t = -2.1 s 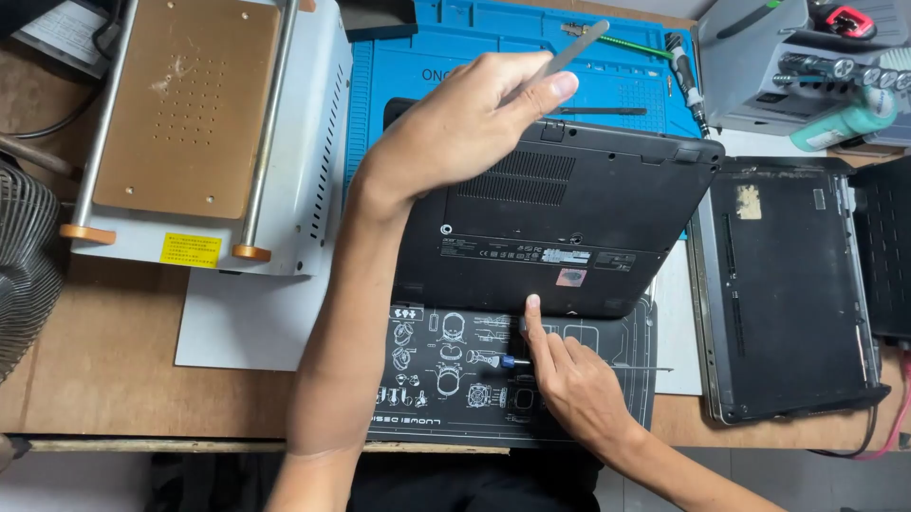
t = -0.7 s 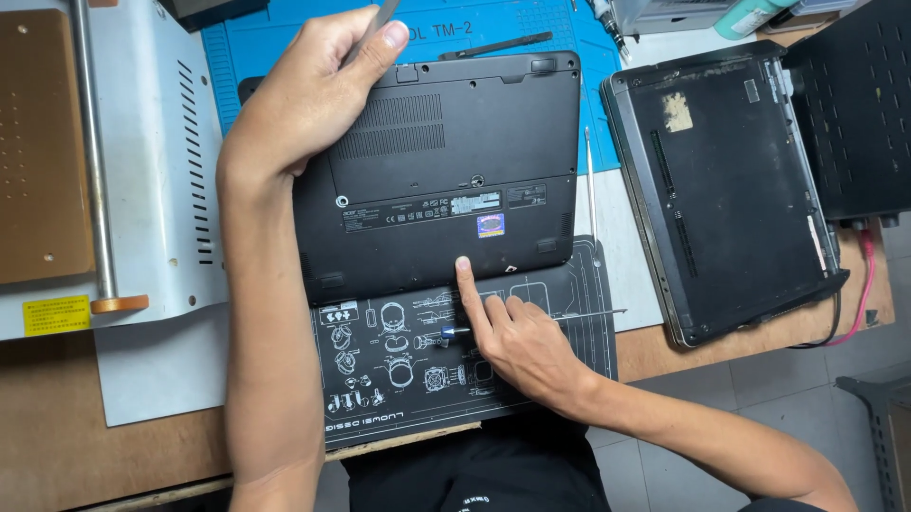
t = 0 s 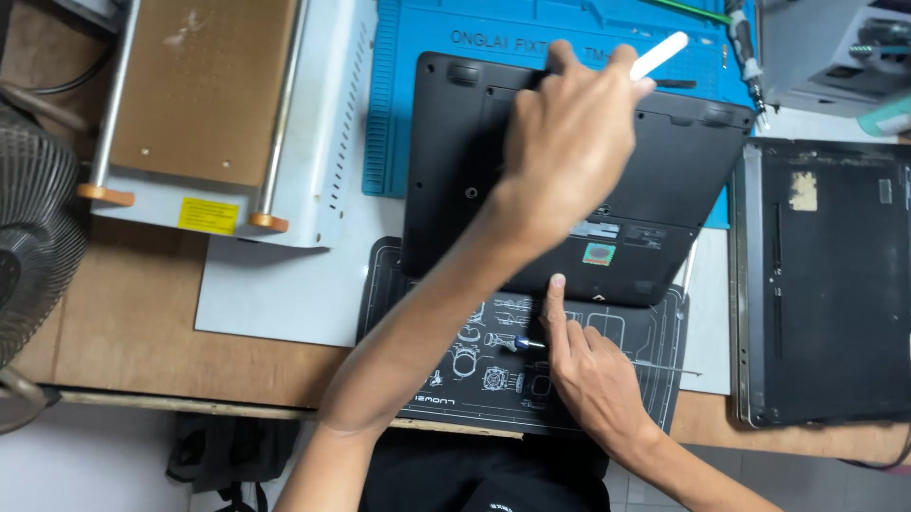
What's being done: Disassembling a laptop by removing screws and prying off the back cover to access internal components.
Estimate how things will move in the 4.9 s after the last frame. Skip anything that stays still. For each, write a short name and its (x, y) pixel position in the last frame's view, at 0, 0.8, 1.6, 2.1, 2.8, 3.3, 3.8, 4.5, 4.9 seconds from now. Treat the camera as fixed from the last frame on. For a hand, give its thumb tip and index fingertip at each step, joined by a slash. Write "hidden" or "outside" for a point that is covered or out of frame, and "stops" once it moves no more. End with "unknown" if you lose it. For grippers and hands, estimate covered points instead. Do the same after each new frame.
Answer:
black Acer laptop: (576, 199) (560, 191) (576, 194) (580, 192) (560, 182) (550, 189) stops
metal tweezers: (638, 68) (657, 71) (615, 6) (610, 15) (583, 39) (551, 51) (480, 19) (482, 84) (476, 89)
blue-capped black screwdriver: (598, 358) (598, 358) (598, 358) (598, 358) (598, 358) (598, 358) (778, 138) (808, 9) (720, 32)
left hand: (644, 78)/(624, 77) (622, 95)/(625, 89) (631, 25)/(584, 70) (634, 29)/(579, 71) (600, 50)/(565, 83) (568, 60)/(541, 85) outside (476, 85)/(476, 75) (477, 94)/(460, 81)
right hand: (552, 320)/(552, 282) (541, 325)/(549, 283) (547, 325)/(549, 286) (551, 325)/(550, 286) (583, 330)/(551, 277) (551, 320)/(555, 266) (753, 151)/(742, 99) outside outside

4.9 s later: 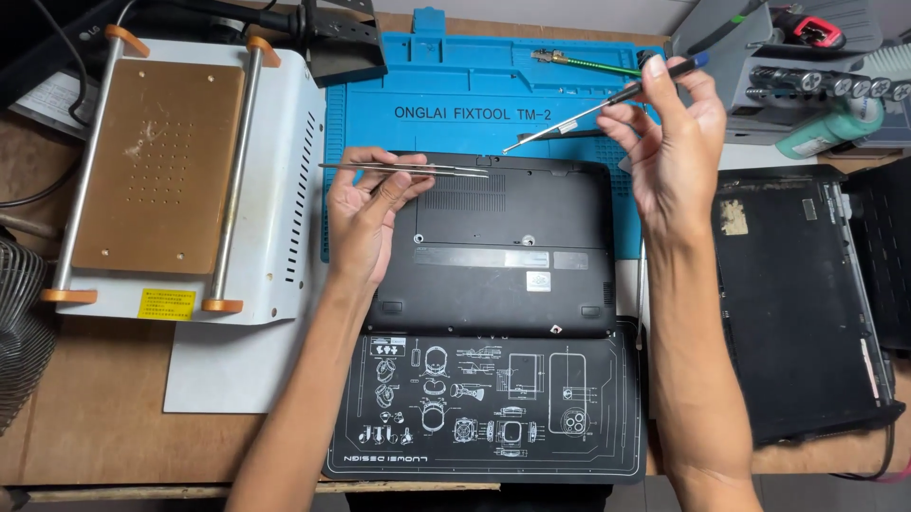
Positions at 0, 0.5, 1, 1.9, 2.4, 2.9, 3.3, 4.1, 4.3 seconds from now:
metal tweezers: (406, 169) (400, 167) (396, 168) (395, 173) (396, 176) (397, 172) (386, 163) (370, 161) (373, 162)
blue-capped black screwdriver: (612, 102) (580, 117) (598, 105) (581, 125) (573, 132) (576, 128) (550, 143) (415, 212) (410, 220)
left hand: (407, 174)/(390, 164) (399, 174)/(380, 162) (397, 174)/(379, 166) (403, 177)/(383, 170) (405, 177)/(384, 173) (403, 176)/(387, 166) (388, 165)/(376, 156) (379, 157)/(372, 152) (380, 158)/(373, 154)
right hand: (657, 62)/(663, 66) (609, 82)/(623, 91) (633, 70)/(659, 66) (603, 102)/(700, 71) (589, 111)/(684, 78) (599, 113)/(696, 78) (584, 125)/(668, 110) (437, 212)/(461, 177) (416, 228)/(434, 206)

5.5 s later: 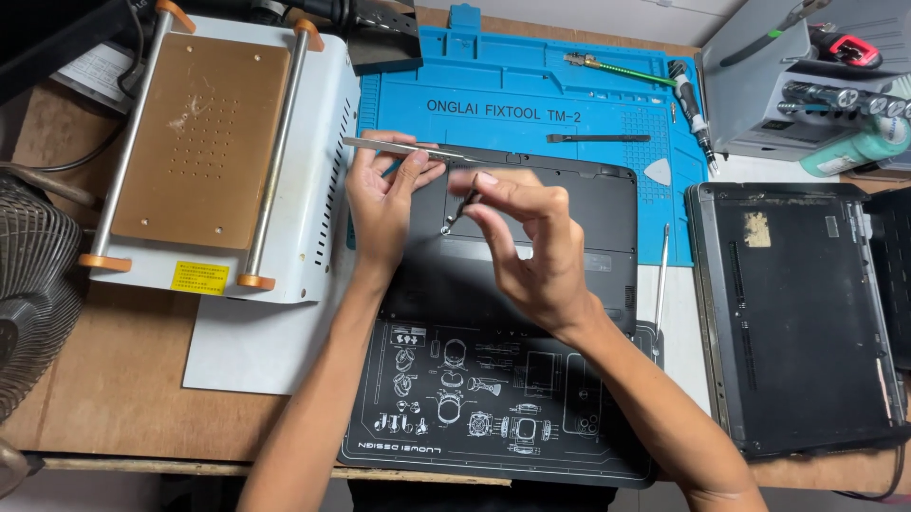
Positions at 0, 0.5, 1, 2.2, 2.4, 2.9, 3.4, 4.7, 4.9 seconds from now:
metal tweezers: (416, 152) (418, 151) (468, 102) (497, 72) (502, 99) (479, 128) (470, 130) (457, 113) (458, 114)
blue-capped black screwdriver: (467, 202) (518, 178) (830, 123) (897, 116) (855, 113) (727, 115) (662, 124) (693, 105) (698, 104)
left hand: (419, 147)/(410, 143) (421, 150)/(414, 146) (488, 96)/(472, 99) (510, 68)/(494, 69) (516, 102)/(494, 97) (481, 126)/(459, 121) (478, 130)/(459, 123) (459, 111)/(439, 105) (459, 111)/(440, 105)
right hand: (464, 206)/(478, 187) (519, 185)/(547, 128) (840, 106)/outside (908, 90)/outside (883, 84)/outside (738, 99)/(790, 72) (674, 110)/(712, 84) (722, 86)/(785, 71) (730, 86)/(793, 70)

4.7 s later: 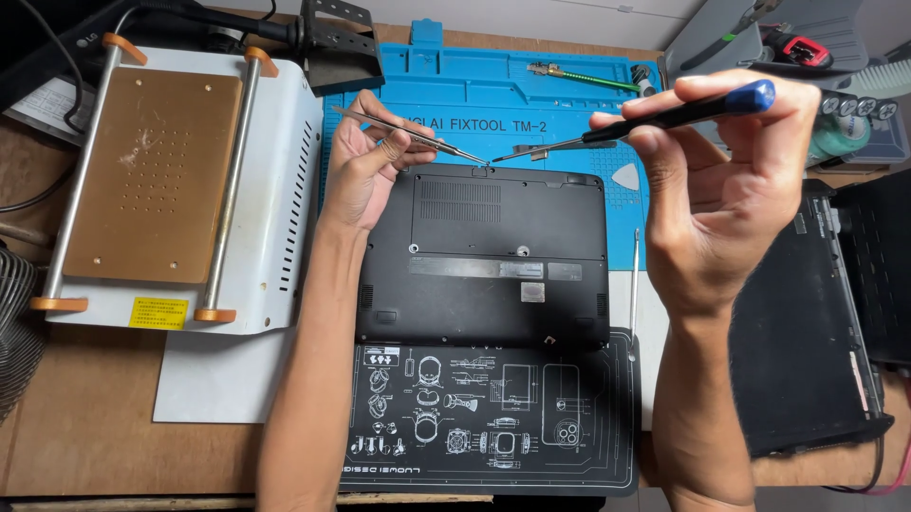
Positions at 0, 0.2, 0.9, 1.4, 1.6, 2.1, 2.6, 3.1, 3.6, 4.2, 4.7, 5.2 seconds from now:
metal tweezers: (410, 135) (412, 135) (424, 150) (424, 151) (424, 152) (423, 153) (427, 144) (399, 122) (399, 123) (433, 91) (455, 88) (460, 86)
blue-capped black screwdriver: (619, 131) (623, 131) (599, 145) (593, 146) (593, 147) (589, 153) (587, 141) (537, 122) (544, 128) (545, 120) (556, 119) (557, 119)
left hand: (411, 133)/(392, 127) (411, 133)/(393, 127) (433, 150)/(415, 145) (434, 151)/(415, 147) (435, 153)/(416, 147) (433, 151)/(417, 147) (431, 142)/(420, 132) (404, 118)/(394, 113) (406, 120)/(396, 115) (446, 89)/(431, 83) (470, 80)/(452, 90) (474, 79)/(455, 92)
right hand: (646, 111)/(701, 98) (652, 112)/(708, 96) (612, 128)/(657, 105) (604, 133)/(654, 114) (606, 133)/(656, 113) (591, 139)/(657, 122) (598, 124)/(634, 103) (548, 120)/(585, 91) (527, 125)/(584, 98) (564, 108)/(600, 84) (581, 103)/(614, 78) (579, 105)/(613, 79)

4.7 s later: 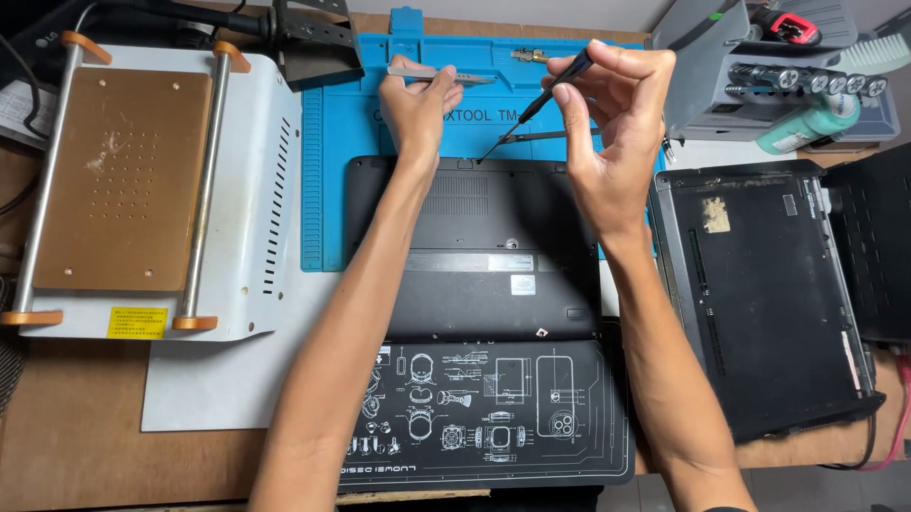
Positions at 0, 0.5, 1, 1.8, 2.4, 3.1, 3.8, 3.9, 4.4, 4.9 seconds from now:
metal tweezers: (437, 75) (443, 74) (444, 74) (345, 153) (349, 158) (351, 154) (284, 148) stops
blue-capped black screwdriver: (538, 104) (539, 105) (540, 105) (526, 113) (523, 117) (512, 126) (371, 116) (349, 111) (333, 104) (319, 108)
left hand: (452, 67)/(435, 78) (457, 66)/(438, 80) (459, 66)/(441, 76) (358, 149)/(338, 149) (357, 152)/(338, 156) (360, 154)/(342, 148) (293, 143)/(300, 132) (288, 145)/(295, 134) stops
right hand: (563, 86)/(595, 59) (561, 88)/(594, 60) (560, 90)/(594, 60) (534, 100)/(571, 75) (544, 102)/(616, 72) (531, 109)/(601, 91) (382, 109)/(398, 77) (356, 107)/(363, 71) (304, 118)/(322, 57) (311, 94)/(300, 56)

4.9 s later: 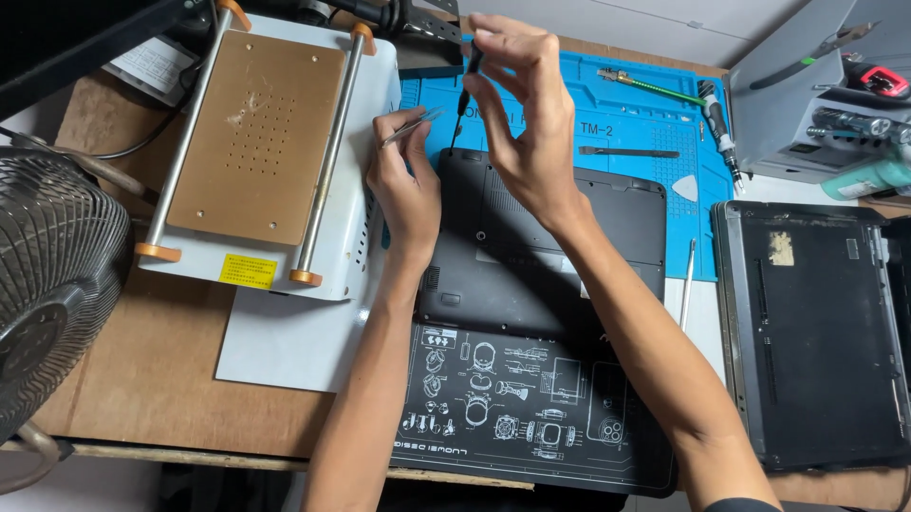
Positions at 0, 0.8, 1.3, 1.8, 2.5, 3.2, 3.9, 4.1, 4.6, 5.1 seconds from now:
black Acer laptop: (541, 252) (541, 252) (541, 252) (541, 252) (541, 252) (540, 251) (543, 249) (538, 251) (553, 242) (412, 202)
metal tweezers: (410, 127) (412, 126) (411, 126) (448, 128) (538, 109) (551, 115) (551, 115) (551, 115) (551, 115) hidden
blue-capped black screwdriver: (465, 94) (459, 97) (549, 102) (534, 124) (535, 132) (535, 132) (535, 132) (535, 132) (535, 132) hidden
left hand: (417, 125)/(419, 117) (419, 125)/(421, 116) (415, 126)/(425, 117) (455, 128)/(458, 125) (451, 124)/(451, 129) (471, 147)/(467, 136) (473, 237)/(447, 198) (471, 230)/(431, 186) (472, 253)/(443, 212) (330, 348)/(292, 305)
right hand: (469, 79)/(481, 43) (450, 85)/(477, 46) (574, 108)/(583, 105) (547, 133)/(555, 112) (576, 114)/(570, 107) (610, 214)/(625, 181) (614, 252)/(661, 231) (624, 254)/(672, 236) (663, 226)/(717, 186) (470, 89)/(473, 28)

